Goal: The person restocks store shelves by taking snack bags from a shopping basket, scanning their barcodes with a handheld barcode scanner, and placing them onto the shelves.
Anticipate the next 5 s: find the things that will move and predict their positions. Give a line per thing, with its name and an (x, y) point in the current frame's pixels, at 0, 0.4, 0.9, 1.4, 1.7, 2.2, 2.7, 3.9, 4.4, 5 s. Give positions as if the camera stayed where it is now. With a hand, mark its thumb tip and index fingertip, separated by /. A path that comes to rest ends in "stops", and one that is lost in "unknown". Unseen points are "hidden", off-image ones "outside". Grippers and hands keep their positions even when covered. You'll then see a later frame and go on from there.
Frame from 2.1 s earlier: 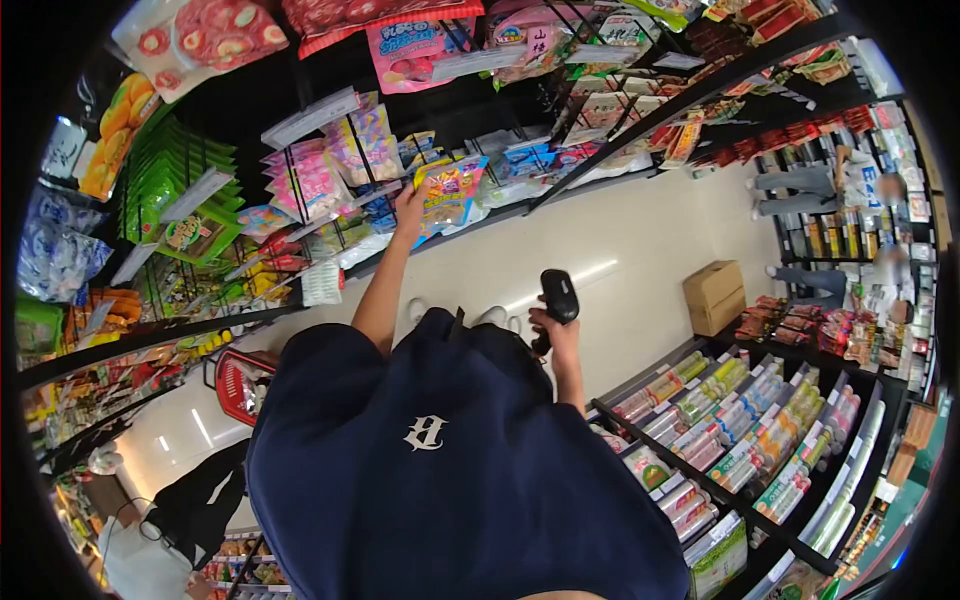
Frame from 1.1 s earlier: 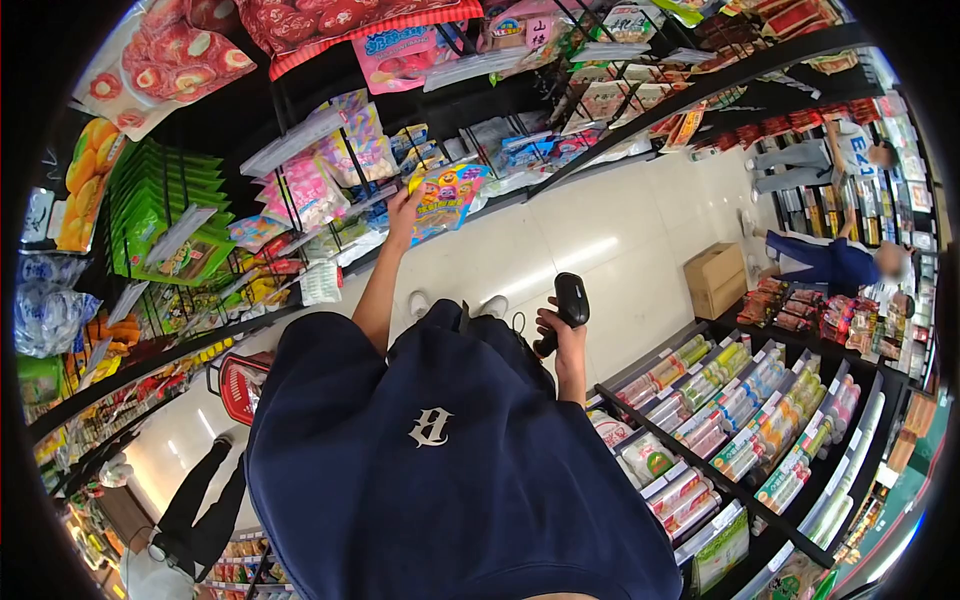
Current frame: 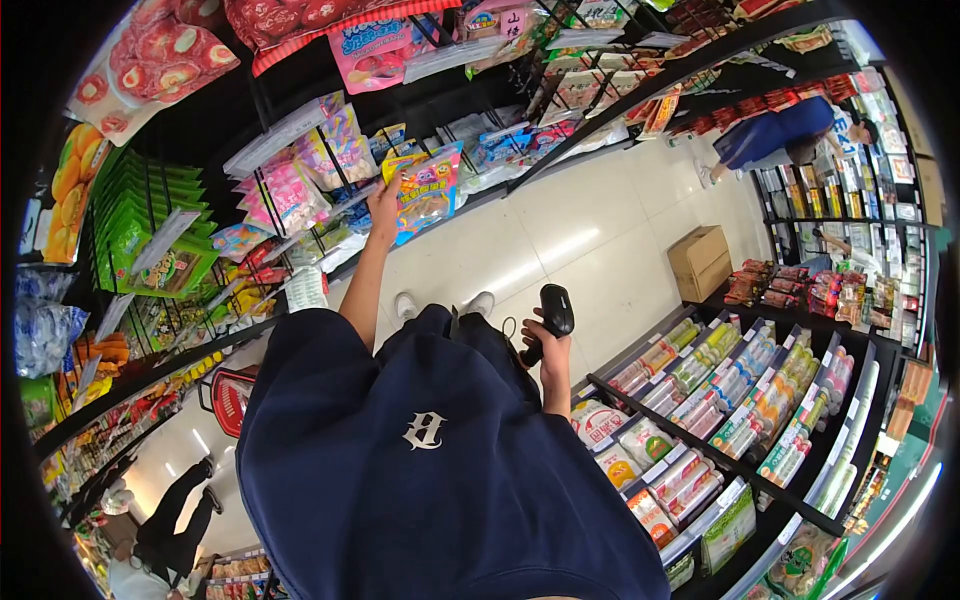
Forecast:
black handheld barcode scanner: (554, 316) (550, 319) (521, 337) (491, 347) (462, 377) (416, 464) (350, 502) (321, 487) (389, 460) (472, 437)
yellow and blue gummy candy bag: (425, 190) (416, 180) (403, 134) stops
pastel marshmallow bag: hidden hidden hidden hidden hidden hidden hidden (275, 451) (353, 464) (437, 433)
left hand: (396, 175)/(401, 171) (390, 166)/(397, 165) (385, 150)/(388, 157) (373, 348)/(373, 348) (349, 389)/(348, 386) (324, 469)/(326, 465) (294, 444)/(299, 444) (283, 465)/(290, 466) (345, 493)/(346, 484) (418, 487)/(426, 478)
right hand: (532, 324)/(536, 311) (527, 329)/(532, 315) (503, 343)/(507, 338) (469, 361)/(473, 349) (449, 381)/(446, 370) (405, 457)/(411, 462) (344, 499)/(348, 501) (312, 486)/(315, 485) (383, 460)/(381, 447) (449, 432)/(446, 420)

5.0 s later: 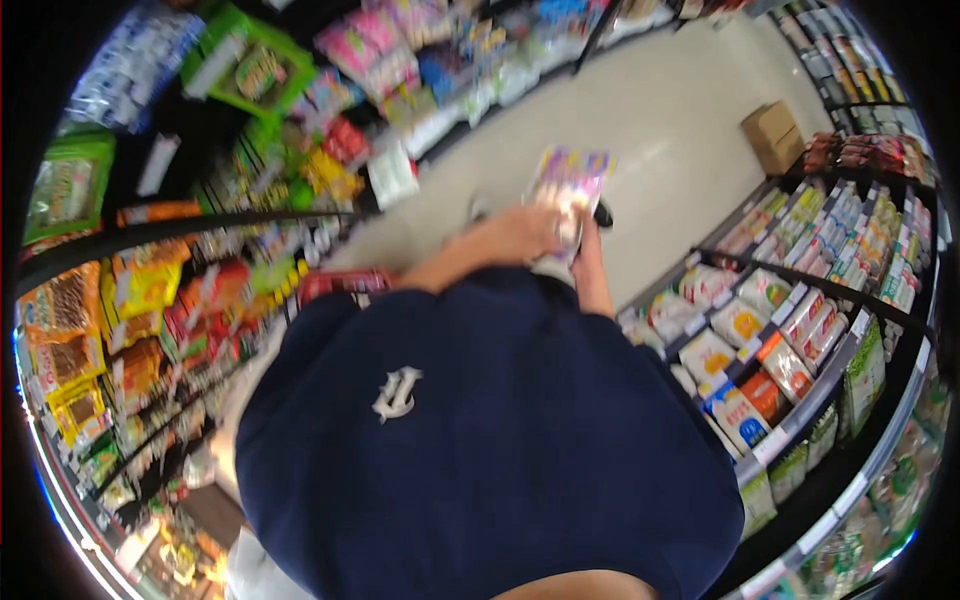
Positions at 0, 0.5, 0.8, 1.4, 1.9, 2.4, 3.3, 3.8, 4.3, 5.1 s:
black handheld barcode scanner: (603, 216) (634, 129) (625, 43) (613, 21) (583, 13) (549, 23) (590, 45) (586, 47) (606, 59) (623, 85)
pastel marshmallow bag: (567, 195) (594, 123) (585, 47) (517, 18) (523, 20) (487, 47) (442, 46) (445, 39) (450, 39) (457, 33)
left hand: (555, 249)/(563, 241) (494, 125)/(489, 130) (523, 54)/(524, 63) (503, 15)/(495, 17) (519, 23)/(494, 21) (466, 47)/(463, 45) (427, 50)/(427, 49) (429, 41)/(429, 40) stops
right hand: (579, 208)/(571, 205) (611, 114)/(597, 112) (605, 37)/(591, 39) (598, 24)/(604, 30) (573, 12)/(567, 21) (540, 29)/(538, 35) (579, 49)/(578, 55) (574, 52)/(573, 58) (594, 62)/(592, 67) (609, 83)/(610, 86)

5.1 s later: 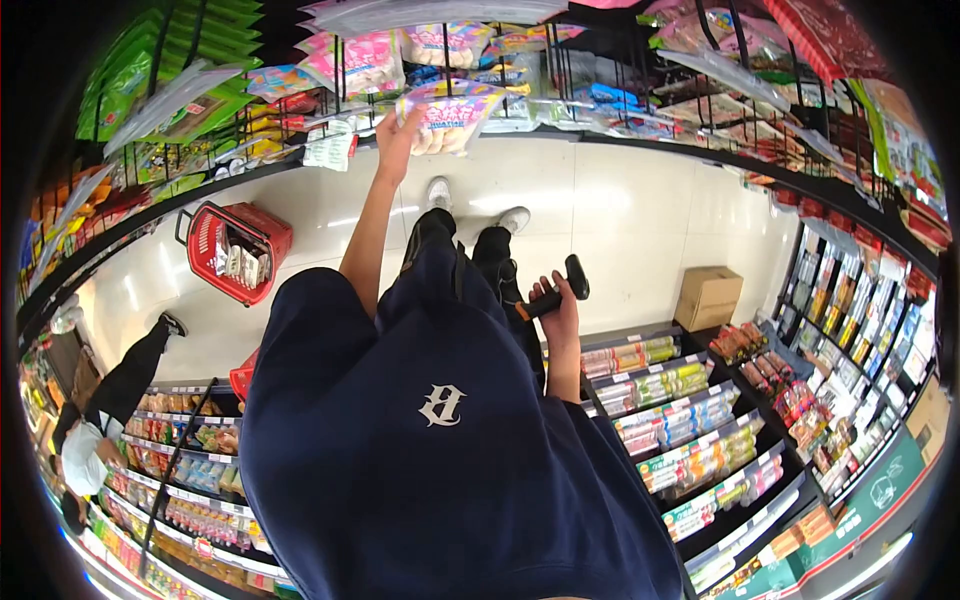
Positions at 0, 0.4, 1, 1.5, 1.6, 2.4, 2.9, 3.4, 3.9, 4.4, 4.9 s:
black handheld barcode scanner: (567, 286) (568, 287) (566, 285) (564, 285) (562, 284) (562, 283) (562, 283) (555, 295) (512, 304) (468, 373) (447, 357)
pastel marshmallow bag: (450, 118) (450, 116) (437, 115) (441, 120) (441, 120) (444, 116) (445, 68) (453, 53) stops
left hand: (422, 109)/(424, 106) (426, 108)/(427, 107) (412, 105)/(413, 100) (414, 112)/(418, 110) (413, 110)/(418, 107) (413, 108)/(417, 104) (410, 66)/(409, 64) (416, 138)/(417, 144) (360, 299)/(362, 300) (349, 331)/(352, 325) (302, 362)/(306, 362)

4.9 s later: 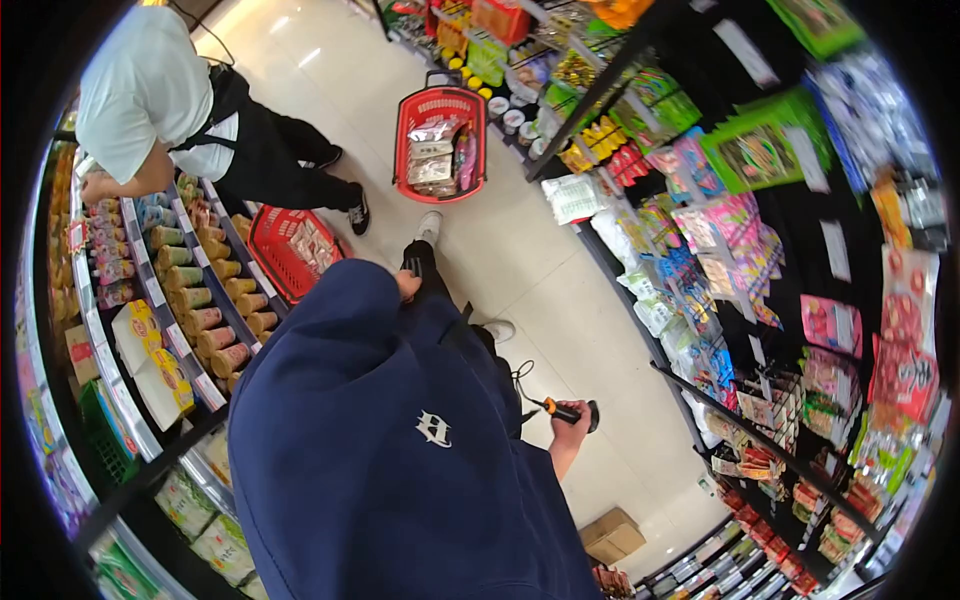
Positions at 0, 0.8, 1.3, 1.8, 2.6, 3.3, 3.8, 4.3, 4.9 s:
black handheld barcode scanner: (579, 414) (414, 253) (430, 234) (445, 206) (500, 279) (599, 523) (641, 531) (650, 532) (702, 514)
blue and silver candy bag: (430, 135) (432, 117) (431, 118) (424, 104) (482, 216) (591, 514) (638, 517) (691, 492) (739, 406)
left hand: (419, 279)/(415, 284) (434, 145)/(425, 128) (434, 137)/(428, 128) (409, 134)/(413, 128) (471, 213)/(462, 220) (506, 488)/(544, 468) (644, 482)/(647, 462) (685, 479)/(682, 468) (742, 398)/(737, 386)
right hand: (583, 401)/(580, 407) (393, 258)/(398, 263) (411, 234)/(418, 239) (424, 204)/(431, 209) (489, 263)/(486, 267) (598, 511)/(609, 505) (634, 524)/(640, 525) (652, 522)/(651, 519) (700, 507)/(700, 504)

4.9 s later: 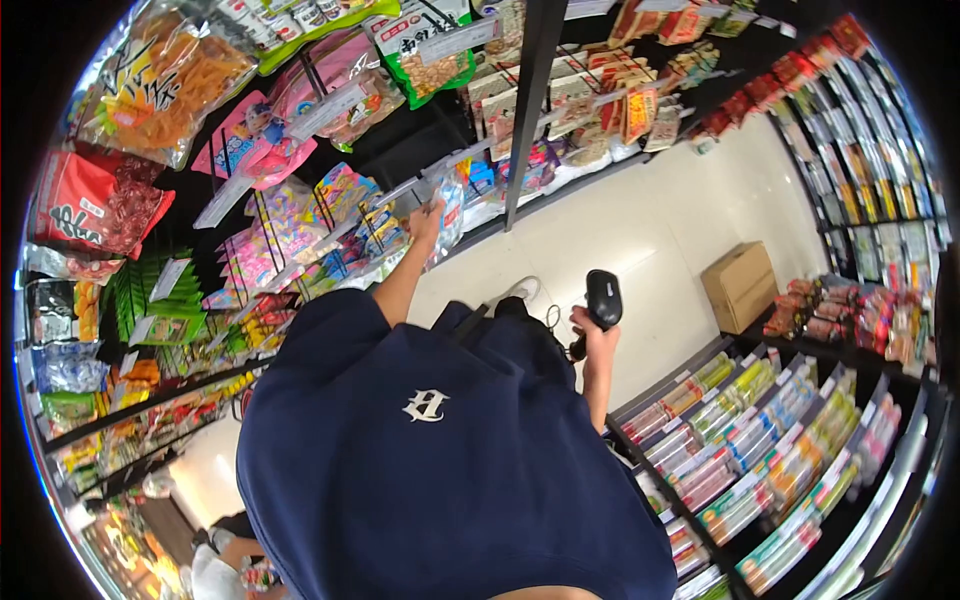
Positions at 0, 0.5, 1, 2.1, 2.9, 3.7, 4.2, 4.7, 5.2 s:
black handheld barcode scanner: (602, 303) (623, 230) (625, 224) (639, 247) (629, 276) (493, 385) (353, 468) (319, 442) (228, 464)
blue and silver candy bag: (444, 214) (469, 149) (477, 140) (448, 125) hidden hidden (319, 471) stops
left hand: (444, 201)/(437, 203) (445, 186)/(437, 192) (451, 176)/(445, 179) (427, 165)/(411, 179) (478, 293)/(479, 295) (467, 485)/(470, 483) (442, 475)/(444, 471) (423, 484)/(428, 481) (328, 508)/(333, 504)
right hand: (577, 314)/(582, 304) (604, 242)/(606, 233) (607, 235)/(609, 224) (620, 256)/(623, 245) (611, 283)/(612, 278) (484, 403)/(486, 390) (359, 483)/(357, 471) (324, 457)/(325, 448) (231, 475)/(234, 471)

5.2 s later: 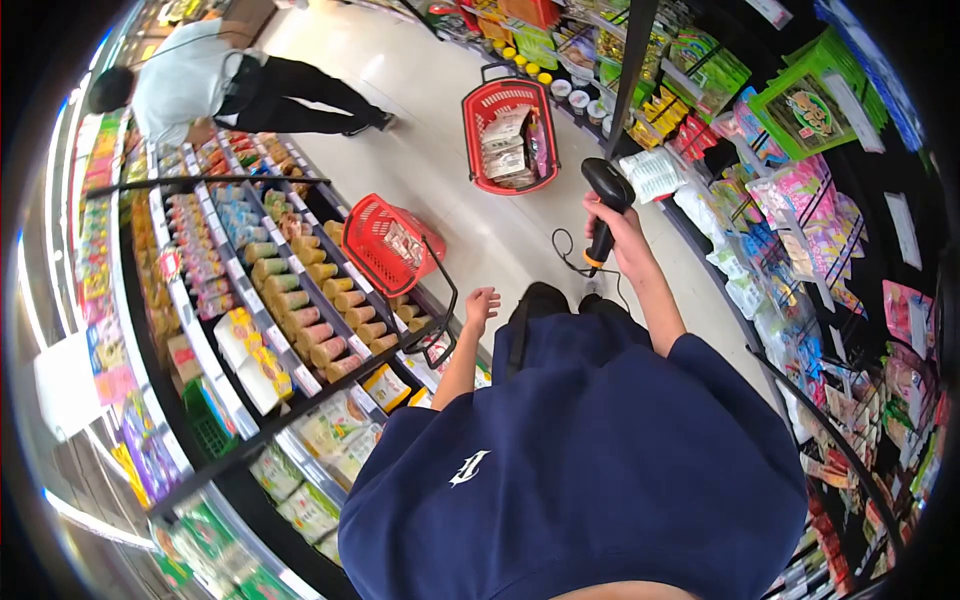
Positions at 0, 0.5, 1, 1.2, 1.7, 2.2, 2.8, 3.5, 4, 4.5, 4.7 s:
black handheld barcode scanner: (607, 195) (609, 275) (541, 281) (546, 281) (545, 282) (562, 288) (618, 357) (676, 455) (736, 517) (751, 560) (748, 556)
cream printed peanut bags: (506, 151) (506, 151) (508, 154) (508, 152) (512, 142) (497, 188) (580, 231) (739, 389) (766, 469) (765, 522) (767, 515)
left hand: (492, 290)/(495, 290) (502, 201)/(501, 205) (519, 147)/(514, 128) (518, 144)/(512, 125) (511, 159)/(509, 142) (502, 180)/(500, 179) (588, 238)/(587, 229) (737, 381)/(737, 374) (777, 470)/(772, 464) (796, 514)/(786, 520) (804, 519)/(804, 511)
right hand: (590, 204)/(589, 201) (591, 271)/(592, 274) (525, 278)/(528, 287) (530, 276)/(534, 283) (530, 278)/(534, 282) (546, 281)/(550, 284) (612, 349)/(609, 346) (680, 451)/(680, 440) (744, 517)/(751, 496) (758, 549)/(761, 537) (756, 545)/(759, 536)

